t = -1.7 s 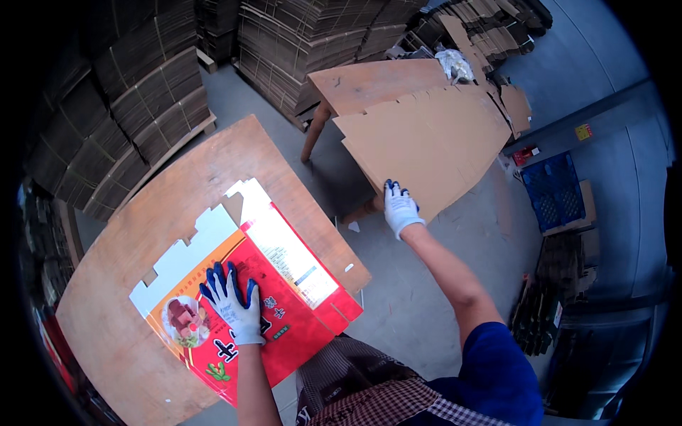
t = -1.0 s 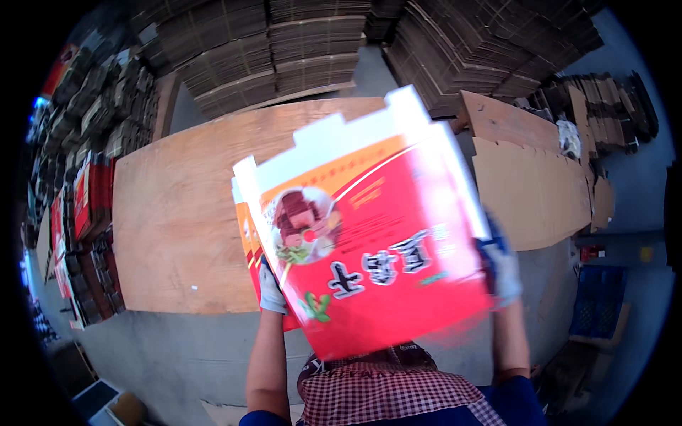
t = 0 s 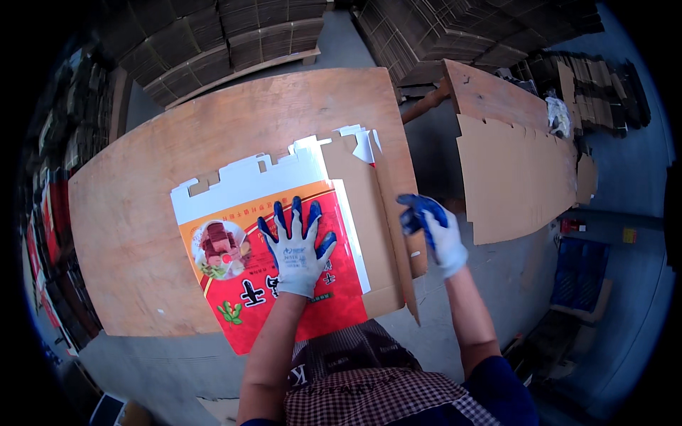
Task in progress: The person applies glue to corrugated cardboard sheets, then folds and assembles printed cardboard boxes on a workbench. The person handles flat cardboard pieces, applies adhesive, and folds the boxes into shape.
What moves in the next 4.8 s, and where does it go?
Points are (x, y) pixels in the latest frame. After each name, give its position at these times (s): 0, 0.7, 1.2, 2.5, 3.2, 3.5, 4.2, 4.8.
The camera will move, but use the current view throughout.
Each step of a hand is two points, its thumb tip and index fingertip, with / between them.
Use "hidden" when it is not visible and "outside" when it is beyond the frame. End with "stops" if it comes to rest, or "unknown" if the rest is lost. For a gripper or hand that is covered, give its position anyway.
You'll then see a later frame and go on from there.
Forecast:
red printed cardboard box blank: (298, 245) (297, 240) (301, 239) (304, 229) hidden hidden hidden hidden
red printed cardboard box blank: (518, 179) (518, 179) (518, 179) (531, 182) (330, 238) (307, 242) (296, 245) (293, 243)
left hand: (333, 239)/(317, 212) (336, 240)/(319, 214) (332, 239)/(316, 210) (229, 251)/(209, 240) (197, 262)/(199, 238) (262, 257)/(247, 234) (331, 247)/(315, 220) unknown
right hand: (418, 207)/(408, 197) (344, 181)/(342, 167) (344, 243)/(345, 217) (482, 213)/(490, 196) (390, 259)/(395, 231) (359, 265)/(366, 243) (384, 181)/(379, 163) (328, 174)/(323, 157)

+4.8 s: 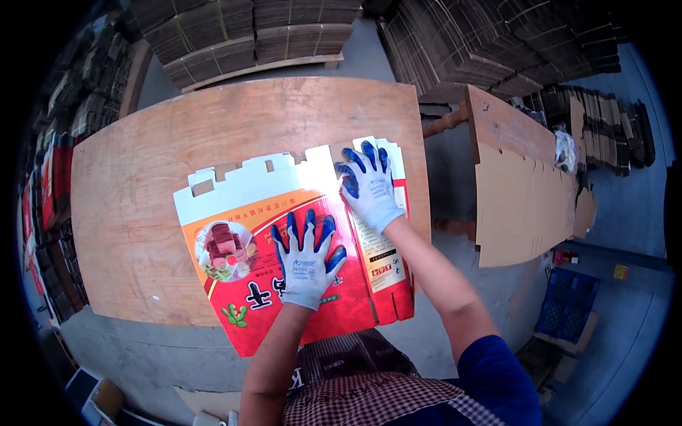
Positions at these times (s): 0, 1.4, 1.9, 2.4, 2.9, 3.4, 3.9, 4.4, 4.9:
red printed cardboard box blank: (526, 206) (520, 207) (542, 222) (314, 253) (311, 250) (310, 249) stops
right hand: (345, 184)/(341, 166) (461, 237)/(479, 220) (597, 282)/(601, 259) (388, 282)/(396, 256) (420, 263)/(430, 246) (405, 209)/(406, 188) (364, 187)/(362, 167) (361, 265)/(364, 240) (466, 230)/(496, 213)

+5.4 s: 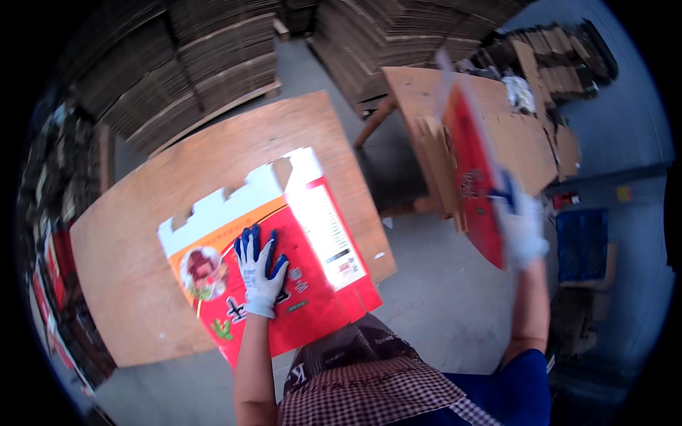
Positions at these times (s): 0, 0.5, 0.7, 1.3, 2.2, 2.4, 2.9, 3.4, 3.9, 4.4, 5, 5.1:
red printed cardboard box blank: (471, 170) (298, 254) (279, 269) (289, 256) (279, 261) (277, 261) (280, 261) (280, 261) (280, 261) hidden hidden hidden
red printed cardboard box blank: (520, 149) (520, 149) (520, 149) (520, 149) (520, 149) (520, 149) (520, 149) (500, 167) (490, 181) (257, 288) (282, 260) (281, 257)
left hand: (283, 263)/(271, 238) (197, 287)/(205, 264) (199, 289)/(193, 271) (312, 240)/(297, 215) (312, 244)/(297, 223) (310, 244)/(295, 221) (300, 243)/(285, 217) (297, 243)/(283, 217) (260, 278)/(249, 259) (202, 282)/(195, 264) (315, 245)/(301, 218) (311, 247)/(296, 222)
right hand: (498, 198)/(503, 172) (398, 251)/(401, 214) (348, 268)/(353, 238) (410, 216)/(411, 210) (309, 189)/(305, 174) (313, 196)/(310, 177) (393, 264)/(402, 237) (440, 219)/(448, 199) (580, 218)/(576, 185) (352, 272)/(358, 242) (412, 216)/(415, 210) (416, 209)/(410, 206)

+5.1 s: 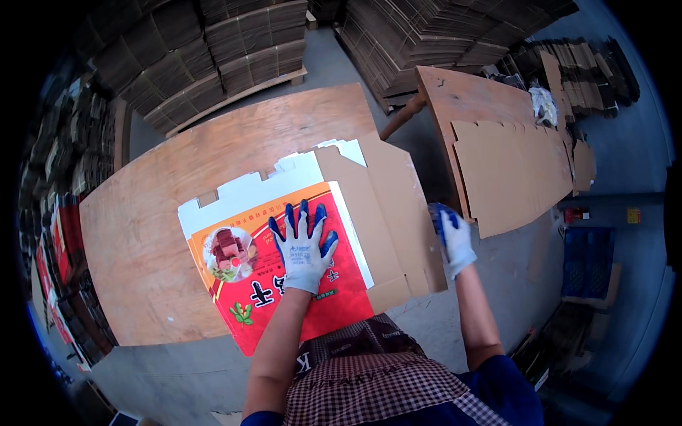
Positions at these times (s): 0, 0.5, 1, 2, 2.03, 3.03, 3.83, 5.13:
red printed cardboard box blank: (304, 250) (291, 248) (288, 248) (306, 251) (306, 251) (306, 251) hidden hidden
red printed cardboard box blank: (513, 174) (513, 174) (513, 174) (492, 182) (483, 181) (295, 257) (299, 249) (299, 244)
left hand: (328, 240)/(315, 214) (332, 242)/(318, 218) (328, 242)/(316, 218) (314, 241)/(305, 215) (314, 241)/(305, 214) (227, 273)/(209, 254) unknown
right hand: (434, 208)/(428, 204) (330, 188)/(326, 162) (331, 200)/(331, 175) (450, 231)/(459, 210) (452, 231)/(460, 210) (375, 255)/(378, 224) (437, 199)/(424, 196) (397, 278)/(407, 251)

